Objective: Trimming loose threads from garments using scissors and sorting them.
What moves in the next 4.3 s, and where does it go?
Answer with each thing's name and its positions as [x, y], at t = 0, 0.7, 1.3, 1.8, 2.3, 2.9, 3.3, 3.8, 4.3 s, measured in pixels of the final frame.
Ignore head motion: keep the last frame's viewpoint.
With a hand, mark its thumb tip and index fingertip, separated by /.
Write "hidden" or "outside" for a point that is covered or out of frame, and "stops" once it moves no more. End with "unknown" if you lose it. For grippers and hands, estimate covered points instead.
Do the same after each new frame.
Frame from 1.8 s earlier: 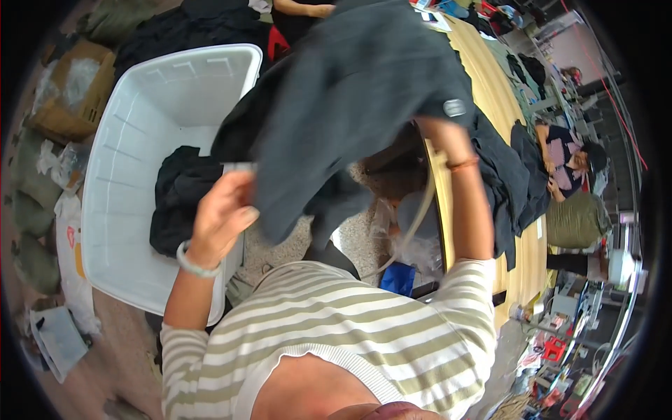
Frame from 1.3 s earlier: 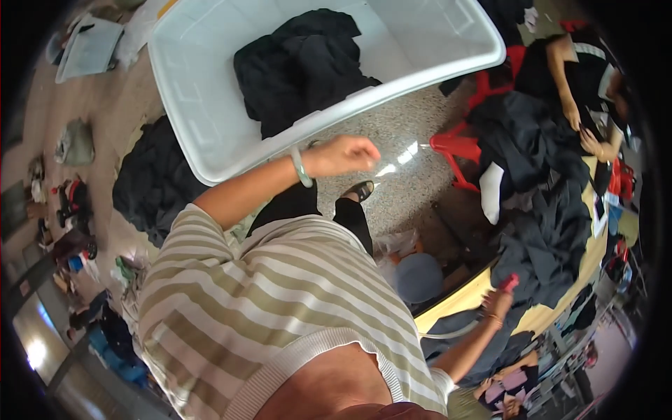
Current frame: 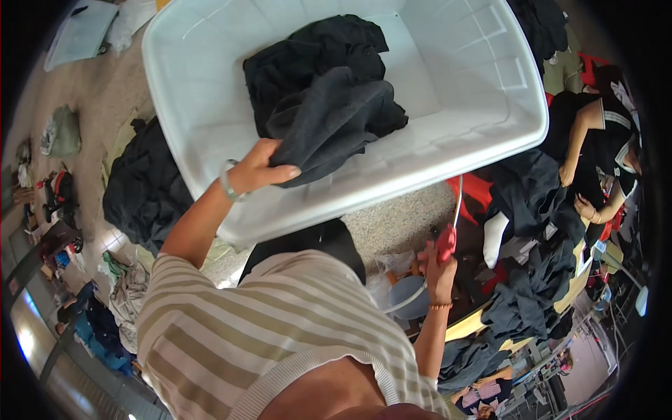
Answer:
red air blow gun with metal nozzle: [447, 240] [303, 172] [265, 129] [244, 187] [318, 247] [291, 277] [295, 272] [278, 276] [296, 286]
dark gray buttoned garment: [328, 124] [227, 245] [236, 208] [202, 266] [187, 264] [242, 213] [231, 217] stops
left hand: [294, 175]/[295, 165] [226, 288]/[224, 277] [199, 256]/[195, 248] [235, 208]/[249, 192] [94, 177]/[82, 155] [218, 212]/[201, 202] [207, 225]/[198, 209] [209, 222]/[210, 211] [237, 235]/[241, 224]
right hand: [433, 246]/[426, 250] [301, 203]/[313, 190] [261, 152]/[271, 147] [253, 245]/[251, 227] [306, 284]/[315, 269] [309, 286]/[308, 280] [312, 286]/[306, 273] [291, 290]/[289, 278] [306, 299]/[310, 288]

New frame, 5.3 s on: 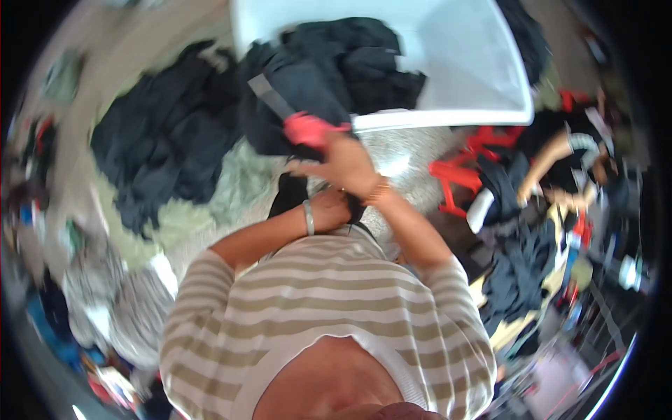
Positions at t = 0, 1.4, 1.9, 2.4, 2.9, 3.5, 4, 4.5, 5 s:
red air blow gun with metal nozzle: [306, 129] hidden hidden [439, 284] [474, 163] [468, 148] [456, 134] [412, 108] [321, 79]
dark gray buttoned garment: [294, 105] [464, 254] [490, 401] [470, 344] hidden hidden hidden hidden hidden
dark gray buttoned garment: hidden hidden hidden hidden [380, 69] [372, 82] [376, 61] outside [231, 56]
left hand: [346, 213]/[360, 200] [496, 261]/[511, 252] [480, 370]/[494, 374] [429, 198]/[431, 191] [357, 77]/[350, 78] [356, 73]/[345, 63] [351, 37]/[363, 46] unknown
right hand: [305, 169]/[325, 148] [425, 246]/[432, 242] [463, 414]/[468, 415] [429, 285]/[422, 289] [459, 164]/[464, 167] [443, 148]/[460, 147] [442, 135]/[448, 141] [392, 130]/[411, 116] [302, 105]/[324, 93]

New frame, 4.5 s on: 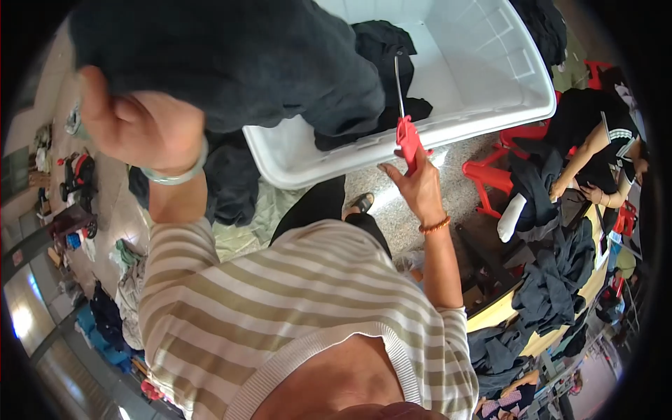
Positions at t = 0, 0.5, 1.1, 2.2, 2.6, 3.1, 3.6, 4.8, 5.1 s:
red air blow gun with metal nozzle: [406, 136] [303, 125] [362, 163] [301, 177] [357, 250] [348, 190] [366, 239] [351, 235] [363, 220]
dark gray buttoned garment: [242, 63] [225, 109] [275, 104] [274, 138] [303, 167] [299, 141] [295, 144] [304, 145] [296, 135]
left hand: [80, 91]/[104, 22] [115, 114]/[123, 102] [230, 92]/[213, 77] [279, 110]/[283, 107] [340, 132]/[340, 125] [311, 232]/[318, 225] [327, 193]/[347, 172] [330, 141]/[333, 138] [335, 171]/[348, 161]
right hand: [386, 166]/[406, 146] [293, 155]/[314, 138] [354, 182]/[360, 178] [294, 209]/[293, 188] [332, 264]/[332, 253] [321, 210]/[333, 195] [366, 248]/[371, 240] [340, 246]/[352, 247] [355, 230]/[368, 231]

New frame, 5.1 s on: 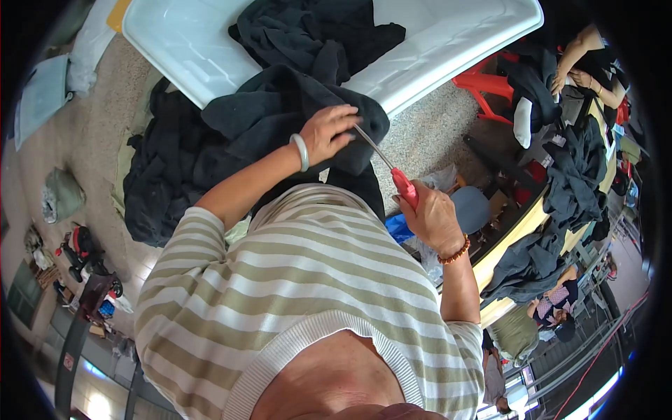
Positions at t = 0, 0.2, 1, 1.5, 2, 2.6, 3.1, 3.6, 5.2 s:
red air blow gun with metal nozzle: [403, 184] [388, 178] [369, 15] [379, 27] [371, 51] stops
dark gray buttoned garment: [289, 113] [290, 111] [309, 115] [300, 102] [293, 111] [298, 126] [289, 111] [197, 256] [192, 145]
left hand: [348, 136]/[358, 121] [335, 148]/[350, 131] [342, 151]/[355, 127] [342, 159]/[352, 132] [357, 166]/[373, 135] [267, 106]/[273, 62] [147, 109]/[170, 76] unknown
right hand: [398, 197]/[410, 194] [402, 191]/[415, 188] [399, 28]/[409, 24] [398, 30]/[394, 26] [308, 69]/[326, 65] [318, 117]/[304, 89] unknown

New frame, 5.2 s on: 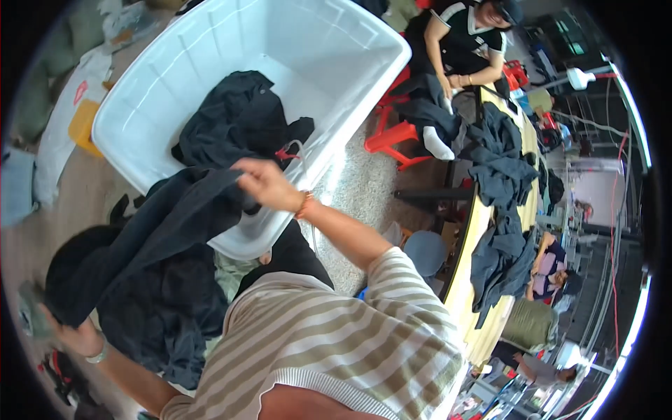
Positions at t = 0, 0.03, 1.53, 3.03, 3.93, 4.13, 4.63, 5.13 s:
dark gray buttoned garment: [163, 226] [163, 231] [183, 269] [190, 249] [209, 219] [218, 217] [212, 211] [209, 205]
left hand: [51, 303]/[46, 284] [57, 307]/[46, 292] [123, 325]/[120, 320] [174, 277]/[177, 275] [180, 235]/[188, 231] [181, 220]/[189, 216] [180, 248]/[177, 247] [196, 258]/[200, 246]
right hand: [236, 188]/[229, 184] [242, 180]/[236, 176] [196, 229]/[188, 227] [220, 233]/[219, 231] [242, 250]/[231, 250] [242, 257]/[230, 257] [231, 266]/[228, 261] [211, 266]/[210, 258]

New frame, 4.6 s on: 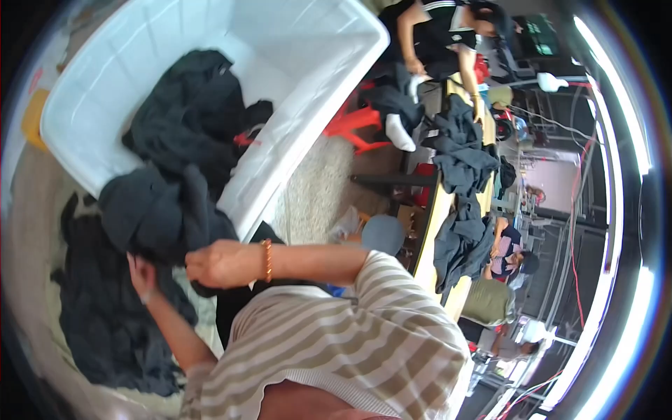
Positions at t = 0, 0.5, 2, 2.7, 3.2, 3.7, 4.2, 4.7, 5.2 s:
dark gray buttoned garment: [168, 218] [167, 216] [165, 224] [154, 202] [153, 200] [150, 215] [159, 222] [161, 225] [167, 216]
left hand: [136, 263]/[132, 262] [161, 279]/[162, 264] [154, 277]/[149, 271] [169, 237]/[167, 239] [169, 242]/[168, 238] [169, 255]/[168, 251] [175, 266]/[175, 258] [171, 271]/[171, 263] [181, 235]/[182, 227]
right hand: [204, 286]/[200, 280] [181, 288]/[178, 279] [201, 249]/[199, 246] [191, 246]/[186, 241] [183, 246]/[181, 238] [190, 257]/[187, 250] [196, 257]/[187, 255] [190, 265]/[186, 261] [211, 251]/[212, 246]

